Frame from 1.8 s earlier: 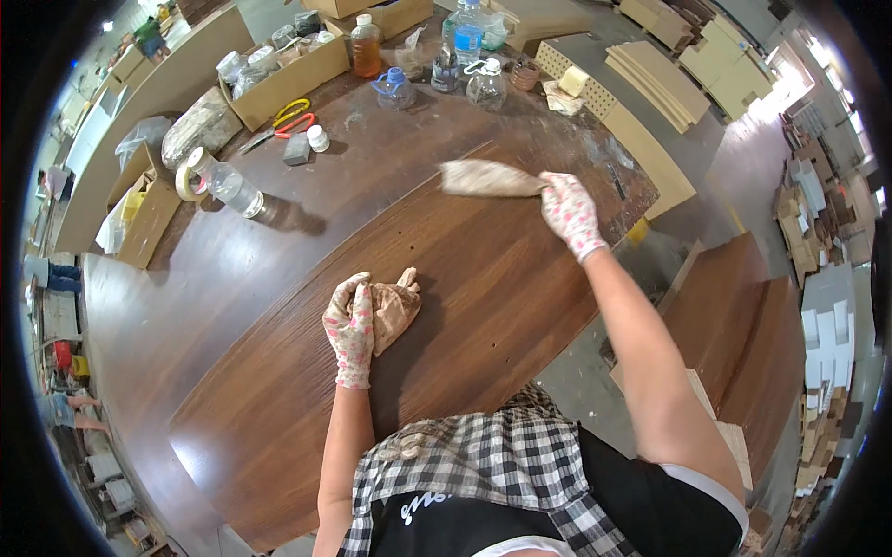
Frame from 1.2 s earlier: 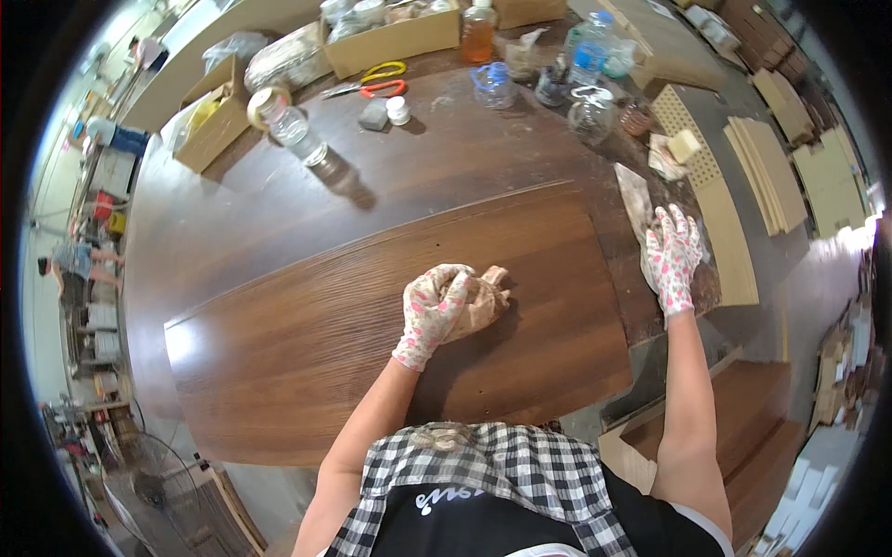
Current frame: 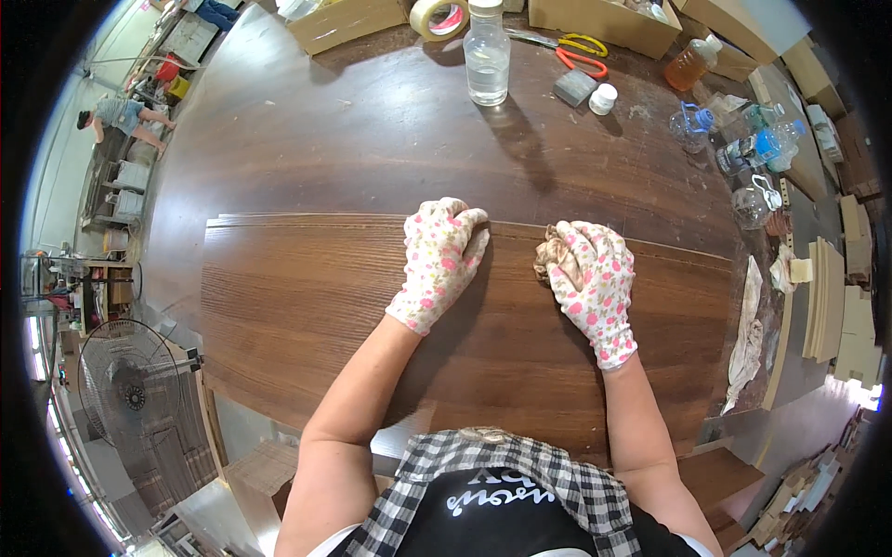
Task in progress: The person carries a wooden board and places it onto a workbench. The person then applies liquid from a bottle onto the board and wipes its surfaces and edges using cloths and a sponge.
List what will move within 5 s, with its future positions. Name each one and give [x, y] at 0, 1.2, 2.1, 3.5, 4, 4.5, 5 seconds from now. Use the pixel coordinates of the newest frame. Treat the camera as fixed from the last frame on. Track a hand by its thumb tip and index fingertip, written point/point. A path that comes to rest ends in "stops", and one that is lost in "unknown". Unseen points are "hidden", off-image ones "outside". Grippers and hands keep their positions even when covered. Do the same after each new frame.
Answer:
brown-stained crumpled rag: [556, 255] [573, 266] [625, 330] [595, 252] [641, 255] [670, 271] [641, 253]
clear bottle with white cap: [486, 56] [473, 109] [538, 285] [480, 285] [458, 289] [464, 285] [474, 279]
left hand: [483, 236]/[483, 221] [506, 153]/[492, 93] [477, 301]/[522, 258] [527, 315]/[474, 253] [514, 316]/[456, 238] [522, 317]/[468, 237] [526, 312]/[473, 239]
right hand: [553, 269]/[563, 230] [574, 257]/[570, 245] [642, 304]/[634, 298] [593, 246]/[598, 252] [642, 249]/[647, 252] [672, 265]/[674, 255] [639, 252]/[644, 248]

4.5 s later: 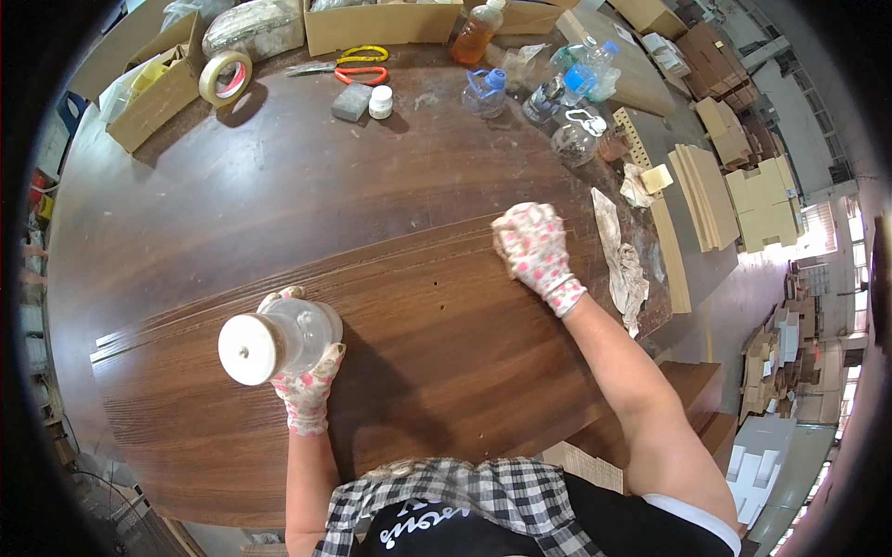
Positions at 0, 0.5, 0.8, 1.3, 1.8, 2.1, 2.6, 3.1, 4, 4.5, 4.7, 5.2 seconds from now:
brown-stained crumpled rag: [505, 240] [465, 235] [529, 221] [568, 211] [526, 225] [495, 226] [457, 237] [255, 286] [267, 282] [120, 336] [151, 318] [127, 330]
clear bottle with white cap: [286, 338] [292, 330] [299, 325] [298, 328] [298, 327] [294, 330] [277, 330] [145, 406] [181, 422] [164, 418] [163, 421] [148, 413]
left hand: [346, 349]/[272, 292] [351, 342]/[279, 291] [358, 340]/[293, 290] [347, 342]/[285, 303] [354, 341]/[295, 294] [356, 343]/[287, 293] [311, 350]/[278, 306] [189, 404]/[151, 373] [217, 445]/[178, 381] [192, 442]/[155, 392] [185, 445]/[152, 397] [173, 443]/[137, 391]
right hand: [504, 233]/[504, 222] [463, 235]/[467, 229] [522, 213]/[530, 214] [571, 194]/[568, 205] [524, 223]/[521, 219] [493, 235]/[491, 231] [457, 234]/[455, 234] [258, 289]/[266, 291] [270, 282]/[269, 279] [122, 336]/[124, 333] [152, 327]/[155, 325] [126, 333]/[131, 333]

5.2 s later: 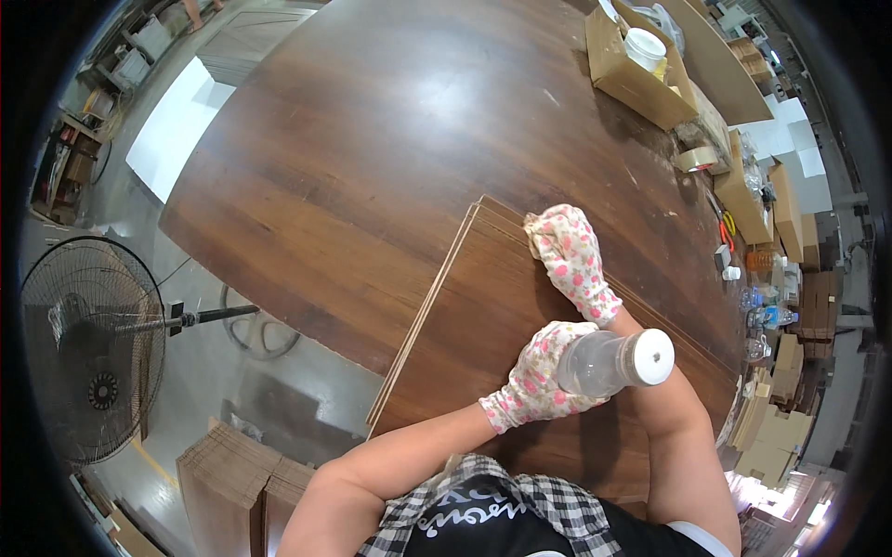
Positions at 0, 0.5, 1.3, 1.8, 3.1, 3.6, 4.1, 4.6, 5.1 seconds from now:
brown-stained crumpled rag: [537, 233] [605, 272] [570, 247] [723, 366] [631, 312] [707, 453] [716, 432] [710, 402] [699, 397]
clear bottle with white cap: [606, 363] [523, 313] [518, 309] [561, 264] [701, 242] stops
left hand: [601, 400]/[595, 331] [564, 370]/[539, 299] [553, 367]/[528, 296] [607, 315]/[580, 242] unknown
right hand: [536, 234]/[534, 237] [610, 278]/[609, 273] [574, 262]/[567, 248] [723, 370]/[724, 368] [605, 345]/[614, 322] [699, 450]/[700, 444] [705, 435]/[708, 430] [745, 419]/[744, 411] [760, 378]/[769, 378]

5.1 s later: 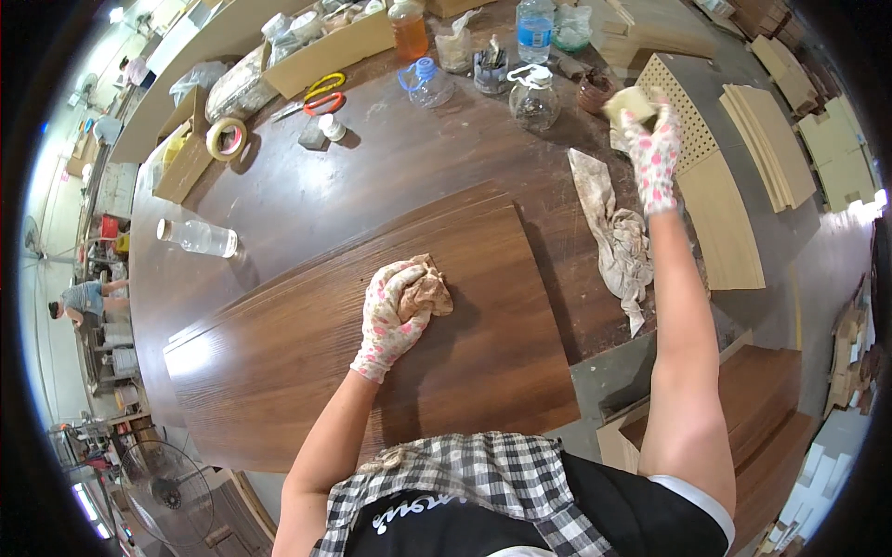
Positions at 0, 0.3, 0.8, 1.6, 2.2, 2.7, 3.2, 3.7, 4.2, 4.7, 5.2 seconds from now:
brown-stained crumpled rag: [425, 287] [429, 292] [429, 288] [425, 279] [526, 220] [516, 240] [406, 285] [392, 357] [396, 359] [398, 360] [335, 389]
pale yellow sponge block: [631, 107] [532, 175] [523, 188] [562, 178] [520, 380] [534, 365] [569, 273] [366, 235] [387, 230] [564, 169] [326, 256]
left hand: [424, 303]/[421, 270] [428, 306]/[424, 270] [430, 304]/[426, 268] [427, 296]/[418, 258] [519, 221]/[531, 192] [507, 247]/[512, 216] [401, 302]/[400, 274] [393, 367]/[392, 347] [390, 374]/[390, 350] [390, 372]/[390, 352] [333, 401]/[330, 380]
right hand: [618, 115]/[644, 97] [539, 191]/[541, 147] [521, 202]/[532, 168] [557, 185]/[577, 158] [532, 385]/[537, 341] [549, 369]/[543, 331] [583, 285]/[587, 247] [367, 249]/[379, 211] [393, 240]/[404, 192] [564, 177]/[587, 143] [329, 270]/[327, 227]

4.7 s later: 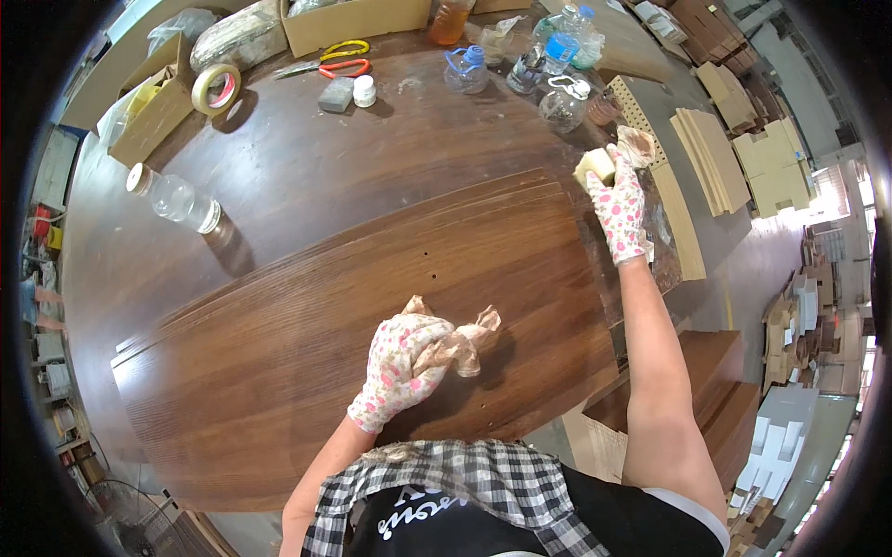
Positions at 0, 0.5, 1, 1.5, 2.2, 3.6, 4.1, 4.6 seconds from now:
brown-stained crumpled rag: [459, 344] [384, 389] [321, 399] [281, 433] [220, 470] [219, 474] [230, 473] [228, 471]
pale yellow sponge block: [595, 167] [373, 228] [343, 234] [248, 272] [124, 329] [137, 329] [172, 310] [240, 280]
left hand: [447, 359]/[450, 335] [380, 404]/[378, 379] [317, 414]/[312, 389] [276, 446]/[271, 422] [220, 471]/[216, 458] [218, 481]/[221, 470] [227, 475]/[227, 463] [228, 478]/[223, 459]
right hand: [592, 174]/[611, 149] [368, 246]/[378, 193] [332, 247]/[352, 196] [242, 284]/[247, 239] [125, 335]/[114, 300] [138, 336]/[130, 305] [171, 317]/[167, 281] [234, 283]/[238, 242]

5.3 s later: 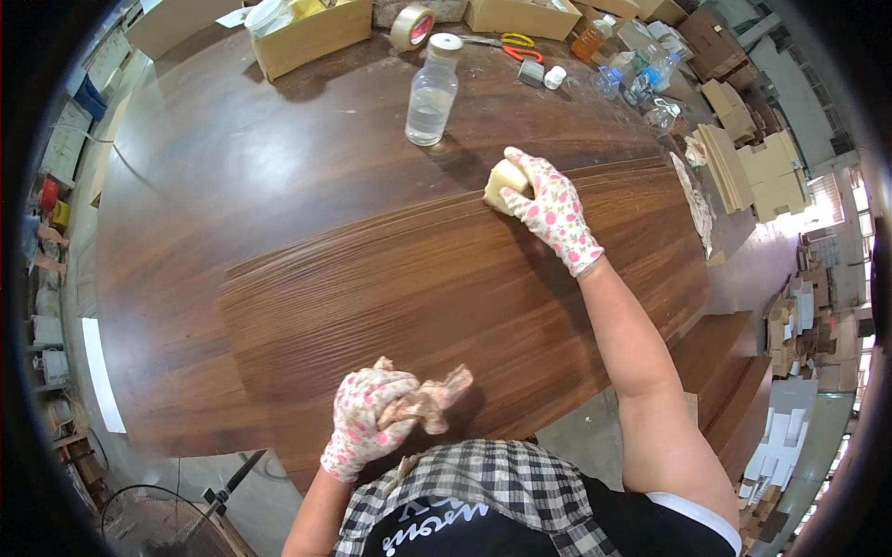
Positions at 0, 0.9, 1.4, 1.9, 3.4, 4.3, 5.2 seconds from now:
brown-stained crumpled rag: [425, 400] [570, 186] [420, 224] [180, 307] [235, 287] [278, 273] [590, 174]
pale yellow sponge block: [507, 185] [656, 222] [667, 221] [672, 213] [672, 218] [673, 218] [682, 241]
left hand: [415, 416]/[412, 386] [572, 178]/[562, 172] [419, 218]/[411, 212] [174, 295]/[168, 298] [242, 274]/[241, 276] [255, 266]/[254, 255] [594, 171]/[587, 165]
right hand: [505, 190]/[513, 152] [664, 223]/[665, 205] [674, 221]/[675, 206] [679, 214]/[679, 203] [681, 219]/[679, 210] [679, 218]/[678, 207] [688, 242]/[691, 230]

